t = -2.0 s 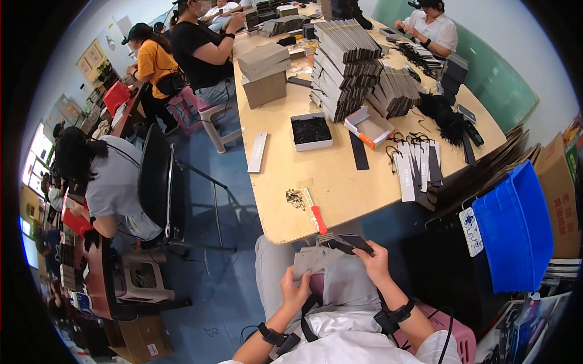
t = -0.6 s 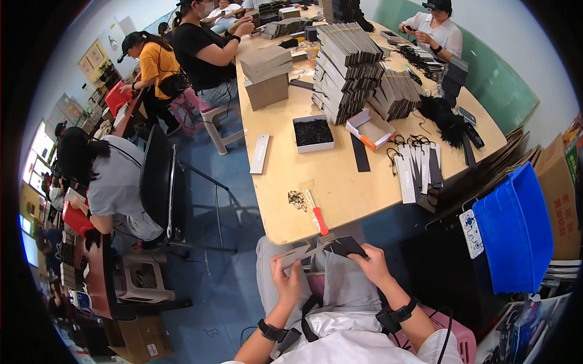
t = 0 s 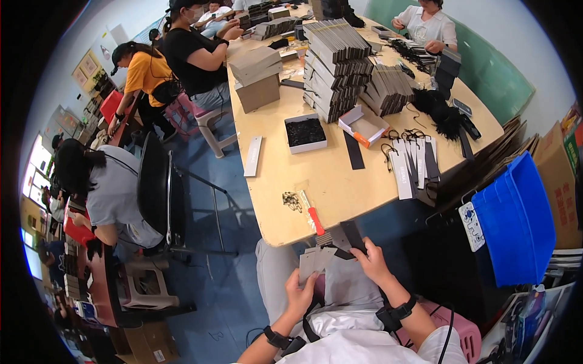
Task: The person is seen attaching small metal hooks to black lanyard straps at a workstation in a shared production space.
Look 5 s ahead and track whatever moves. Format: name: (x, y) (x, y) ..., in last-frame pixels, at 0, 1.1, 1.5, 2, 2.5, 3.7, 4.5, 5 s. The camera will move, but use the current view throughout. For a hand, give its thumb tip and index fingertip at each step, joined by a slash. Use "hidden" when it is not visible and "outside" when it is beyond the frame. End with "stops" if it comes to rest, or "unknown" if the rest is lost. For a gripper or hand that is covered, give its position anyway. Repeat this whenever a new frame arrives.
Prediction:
gray card tags: (314, 261) (313, 270) (317, 263) (311, 263) (304, 266) (328, 261) (329, 262) (330, 255)
bunch of black card tags: (350, 239) (345, 251) hidden hidden hidden hidden hidden hidden
black card tag: hidden hidden hidden hidden (479, 141) (345, 250) (343, 256) (346, 256)
left hand: (316, 274)/(312, 271) (316, 276)/(312, 271) (321, 272)/(317, 269) (312, 268)/(307, 265) (301, 268)/(305, 259) (326, 274)/(322, 270) (328, 273)/(323, 265) (330, 266)/(324, 264)
right hand: (351, 250)/(355, 247) (349, 256)/(349, 257) (375, 227)/(377, 227) (471, 155)/(478, 156) (477, 152)/(482, 151) (351, 257)/(355, 256) (351, 262)/(355, 260) (346, 256)/(348, 251)

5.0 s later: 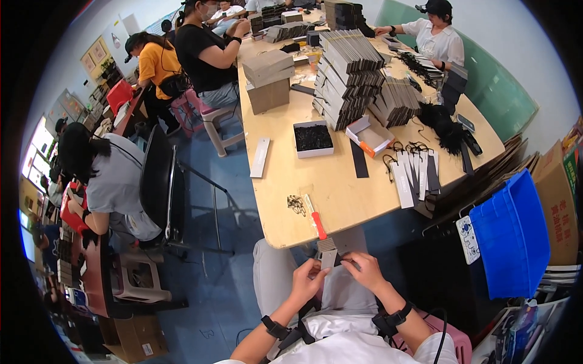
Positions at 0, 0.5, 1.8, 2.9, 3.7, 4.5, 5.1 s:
large bundle of black strings: (445, 128) (445, 128) (445, 128) (445, 128) (445, 132) (312, 243) (292, 252)
left hand: (328, 270)/(322, 269) (317, 266)/(308, 259) (287, 214)/(283, 212) (282, 212)/(280, 216) (278, 211)/(279, 210) (314, 244)/(303, 217) (294, 254)/(283, 239)
right hand: (343, 262)/(346, 257) (337, 252)/(340, 247) (394, 184)/(396, 174) (403, 150)/(409, 145) (449, 146)/(450, 126) (320, 238)/(316, 216) (396, 183)/(412, 172)

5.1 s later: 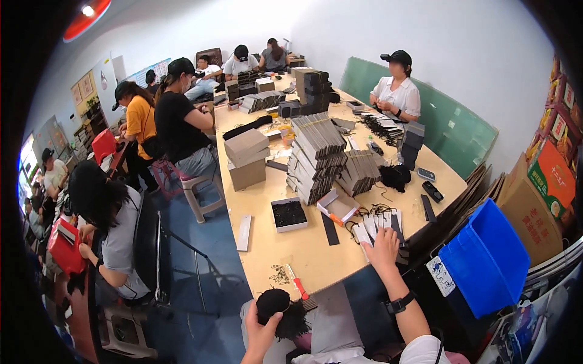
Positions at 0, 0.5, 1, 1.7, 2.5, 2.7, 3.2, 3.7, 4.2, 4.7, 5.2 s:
large bundle of black strings: (281, 312) (279, 318) (275, 314) (270, 320) (268, 316) (265, 320) (267, 316) (277, 324) (293, 312) (290, 310) (283, 308)
orange and white box lid: (338, 206) (338, 206) (338, 206) (391, 186) (315, 248) (276, 261) (295, 241) (430, 195) (415, 181) stops
pile of strung tags: (379, 227) (387, 222) (395, 218) stops
yellow rubber band: hidden hidden hidden hidden hidden hidden hidden hidden (299, 309) (295, 311) (285, 307)
left hand: (282, 314)/(271, 302) (280, 316)/(270, 304) (272, 312)/(263, 300) (265, 316)/(255, 304) (264, 315)/(255, 307) (261, 317)/(253, 310) (262, 313)/(255, 306) (270, 321)/(264, 310) (291, 312)/(279, 298) (281, 309)/(282, 299) (278, 303)/(276, 298)
right hand: (364, 244)/(377, 233) (380, 241)/(388, 231) (378, 231)/(382, 216) (392, 208)/(391, 206) (334, 276)/(341, 264) (304, 273)/(301, 274) (330, 243)/(315, 251) (419, 216)/(429, 205) (313, 303)/(308, 282) (305, 320)/(300, 300) (294, 312)/(289, 299)

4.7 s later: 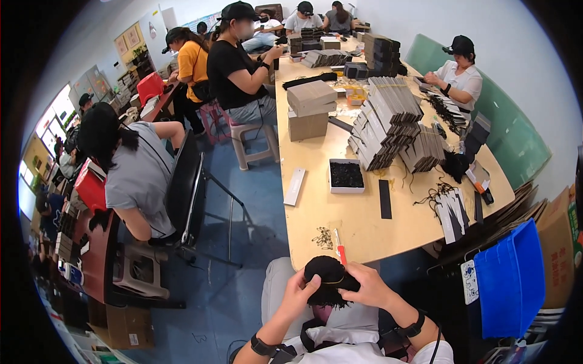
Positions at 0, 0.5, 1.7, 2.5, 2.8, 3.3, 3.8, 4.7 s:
large bundle of black strings: (329, 279) (324, 276) (326, 294) (333, 304) (326, 300) (329, 286) (346, 262) (347, 284)
yellow rubber band: (332, 280) (326, 276) (328, 281) (345, 279) (355, 279) hidden hidden hidden
left hand: (320, 276)/(323, 265) (318, 269)/(317, 262) (331, 301)/(322, 262) (322, 320)/(331, 278) (311, 308)/(329, 284) (325, 287)/(330, 268) (318, 270)/(323, 262) (325, 309)/(331, 292)
right hand: (340, 292)/(340, 269) (334, 282)/(333, 268) (340, 276)/(339, 269) (356, 285)/(352, 287) (362, 277)/(356, 278) (400, 201)/(410, 176) (359, 272)/(363, 253) (382, 289)/(366, 265)

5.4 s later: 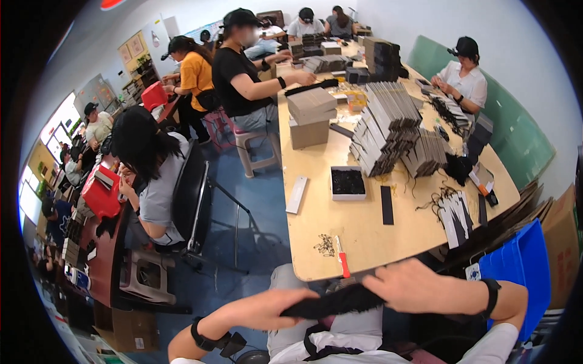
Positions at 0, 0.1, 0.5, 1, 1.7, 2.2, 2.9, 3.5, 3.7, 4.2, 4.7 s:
large bundle of black strings: (335, 302) (347, 342) (325, 333) (247, 308) (188, 209) (337, 227) (448, 203) (384, 212) (392, 220) (394, 215) (394, 215)
black card tag: (386, 205) (386, 205) (386, 205) (386, 205) (386, 205) (386, 205) (386, 205) (386, 205) (386, 205) (389, 179) (403, 183)
left hand: (301, 321)/(318, 298) (299, 358)/(324, 336) (283, 338)/(307, 323) (223, 318)/(235, 303) (159, 208)/(170, 183) (324, 235)/(335, 221) (324, 217)/(332, 208) (305, 240)/(307, 232) (299, 247)/(301, 239) (307, 253)/(309, 245) (301, 241)/(303, 235)
right hand: (385, 294)/(379, 284) (394, 334)/(386, 324) (356, 350)/(352, 323) outside outside (380, 253)/(396, 210) (450, 183)/(446, 169) (407, 192)/(403, 179) (409, 205)/(405, 190) (386, 180)/(396, 179) (345, 271)/(343, 262)

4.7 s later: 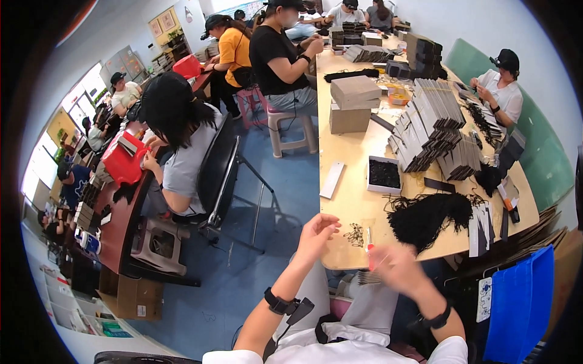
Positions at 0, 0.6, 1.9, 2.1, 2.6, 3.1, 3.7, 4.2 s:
small metal pin hook: hidden hidden hidden hidden hidden hidden (368, 242) (362, 255)
left hand: (335, 227)/(338, 221) (335, 236)/(342, 228) (400, 330)/(402, 313) (404, 325)/(396, 314) (377, 296)/(379, 291) (338, 240)/(337, 236) (346, 243)/(344, 242) (352, 258)/(348, 252)
right hand: (376, 264)/(375, 254) (299, 313)/(298, 313) (415, 222)/(408, 225) (402, 233)/(403, 233) (414, 235)/(416, 232) (392, 203)/(392, 202) (375, 251)/(373, 239) (368, 260)/(368, 248)

